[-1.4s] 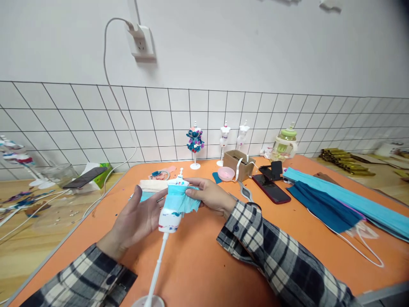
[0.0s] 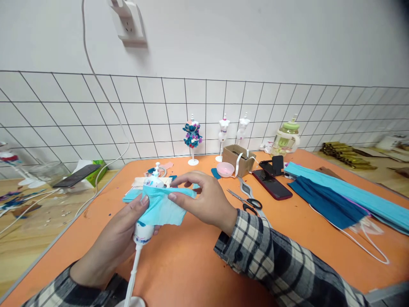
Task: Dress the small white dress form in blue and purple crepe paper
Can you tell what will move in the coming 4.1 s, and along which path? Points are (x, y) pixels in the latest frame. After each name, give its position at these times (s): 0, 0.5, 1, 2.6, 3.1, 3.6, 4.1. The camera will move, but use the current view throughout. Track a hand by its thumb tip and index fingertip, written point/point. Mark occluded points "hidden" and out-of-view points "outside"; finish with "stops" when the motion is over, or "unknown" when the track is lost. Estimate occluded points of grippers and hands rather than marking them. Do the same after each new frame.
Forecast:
small white dress form on a stand: (146, 220) (145, 218) (132, 223) hidden (168, 221) (159, 226) (167, 219)
light blue crepe paper piece: (160, 207) (160, 220) (147, 231) (148, 240) (170, 205) (162, 208) (173, 203)
left hand: (154, 201)/(157, 207) (149, 203)/(157, 194) (130, 211)/(145, 195) unknown
right hand: (169, 196)/(171, 184) (168, 203)/(173, 208) (148, 228)/(151, 215) (160, 217)/(152, 202) (173, 189)/(175, 193) (168, 196)/(175, 196) (180, 192)/(179, 194)

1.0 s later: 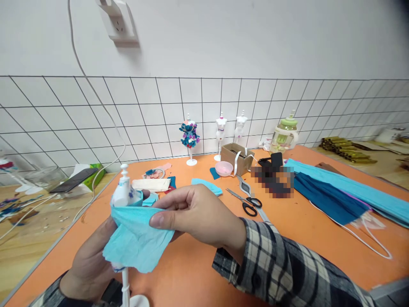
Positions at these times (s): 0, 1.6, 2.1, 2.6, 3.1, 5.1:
small white dress form on a stand: (126, 229) hidden (165, 224) (155, 229) (164, 222) (170, 218)
light blue crepe paper piece: (137, 237) (141, 246) (166, 208) (157, 211) (169, 206) (174, 202)
right hand: (137, 235)/(143, 220) (151, 222)/(146, 205) (168, 191)/(171, 196) (164, 199)/(171, 198) (177, 194)/(176, 195) (186, 187)/(184, 195)

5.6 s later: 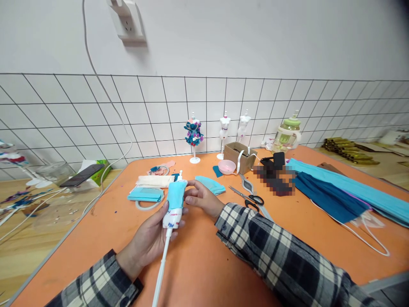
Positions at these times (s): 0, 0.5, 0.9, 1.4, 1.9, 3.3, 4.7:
small white dress form on a stand: (174, 211) (172, 210) (169, 207) (173, 206) (165, 200) (180, 168) (163, 168)
light blue crepe paper piece: (176, 195) (176, 197) (172, 193) (175, 197) (166, 191) (188, 147) (168, 146)
light blue crepe paper piece: (211, 184) (211, 184) (211, 184) (204, 184) (203, 214) (175, 165) (168, 166)
left hand: (174, 204)/(183, 204) (168, 204)/(178, 207) (165, 201)/(173, 203) (177, 209)/(176, 202) (170, 206)/(169, 202) (170, 166)/(178, 184) (152, 145)/(155, 171)
right hand: (183, 201)/(183, 188) (188, 188)/(192, 181) (187, 195)/(188, 172) (207, 194)/(209, 189) (208, 205)/(210, 203) (191, 155)/(186, 153) (186, 165)/(189, 163)

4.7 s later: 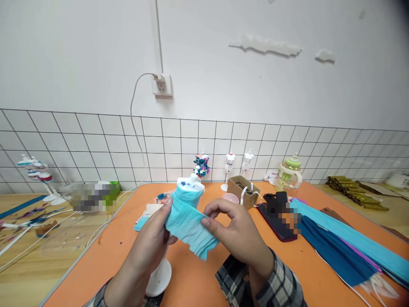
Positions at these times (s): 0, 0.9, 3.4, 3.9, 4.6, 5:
small white dress form on a stand: (181, 217) (185, 230) hidden hidden (196, 219) (189, 221)
light blue crepe paper piece: (187, 197) (190, 207) hidden hidden (197, 205) (191, 204)
light blue crepe paper piece: (191, 229) (197, 232) (191, 282) (202, 299) (207, 229) (201, 226)
left hand: (176, 199)/(174, 218) (184, 210)/(197, 224) unknown
right hand: (202, 220)/(203, 217) (206, 216)/(205, 214) (181, 262)/(175, 257) (190, 287)/(163, 256) (200, 218)/(197, 189) (197, 215)/(205, 196)

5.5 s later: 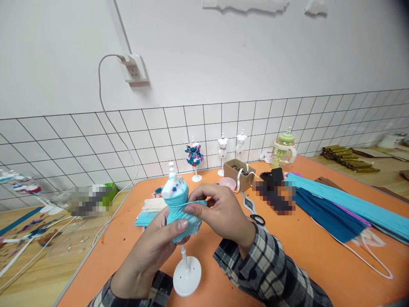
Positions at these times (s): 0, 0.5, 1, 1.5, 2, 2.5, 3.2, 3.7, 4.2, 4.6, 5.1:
small white dress form on a stand: (178, 217) (173, 224) (181, 234) (189, 284) (194, 254) (194, 262) (198, 264) (199, 266) (195, 272) (197, 270) (200, 266)
light blue crepe paper piece: (176, 200) (173, 197) (191, 212) (203, 272) (203, 255) (202, 262) (208, 264) (209, 266) (205, 269) (208, 269) (211, 265)
light blue crepe paper piece: (186, 220) (178, 222) (186, 228) (195, 278) (198, 251) (199, 259) (204, 263) (205, 265) (202, 268) (204, 268) (207, 264)
left hand: (183, 222)/(189, 214) (173, 227)/(189, 211) (185, 222)/(190, 227) (194, 263)/(192, 274) (200, 262)/(195, 241) (200, 259)/(198, 260) (200, 255)/(197, 260) (201, 258)/(197, 261) (203, 257)/(201, 266) (203, 258)/(205, 263) (206, 240)/(205, 243)
right hand: (182, 208)/(187, 208) (184, 206)/(187, 207) (199, 220)/(204, 221) (207, 284)/(199, 264) (208, 265)/(208, 260) (209, 255)/(201, 252) (213, 250)/(206, 257) (211, 254)/(207, 256) (211, 256)/(207, 258) (213, 256)/(208, 259) (213, 250)/(209, 253)

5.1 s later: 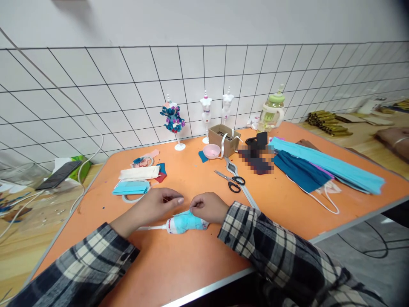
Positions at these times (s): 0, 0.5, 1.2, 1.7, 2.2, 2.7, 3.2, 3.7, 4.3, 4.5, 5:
small white dress form on a stand: (180, 224) (181, 221) (184, 217) (183, 218) (176, 213) (175, 200) (175, 199) (174, 198) (177, 201) stops
light blue crepe paper piece: (190, 222) (190, 219) (192, 218) (190, 217) (181, 210) (182, 197) (182, 198) (182, 197) (187, 198) stops
light blue crepe paper piece: (187, 222) (186, 218) (189, 216) (187, 217) (180, 210) (180, 197) stops
left hand: (183, 202)/(184, 205) (185, 210)/(185, 213) (185, 221)/(185, 214) (181, 222)/(183, 214) (170, 222)/(178, 216) (173, 214)/(179, 206) (169, 214)/(182, 205) (151, 209)/(160, 199) (124, 192)/(126, 182) (129, 194)/(122, 197) (129, 203)/(131, 196)
right hand: (192, 210)/(189, 213) (193, 207)/(189, 209) (194, 210)/(190, 211) (193, 224)/(189, 216) (188, 216)/(183, 214) (193, 202)/(185, 199) (195, 200)/(191, 192) (199, 193)/(192, 186) (213, 185)/(212, 184) (215, 185)/(212, 183) (215, 184)/(213, 181)

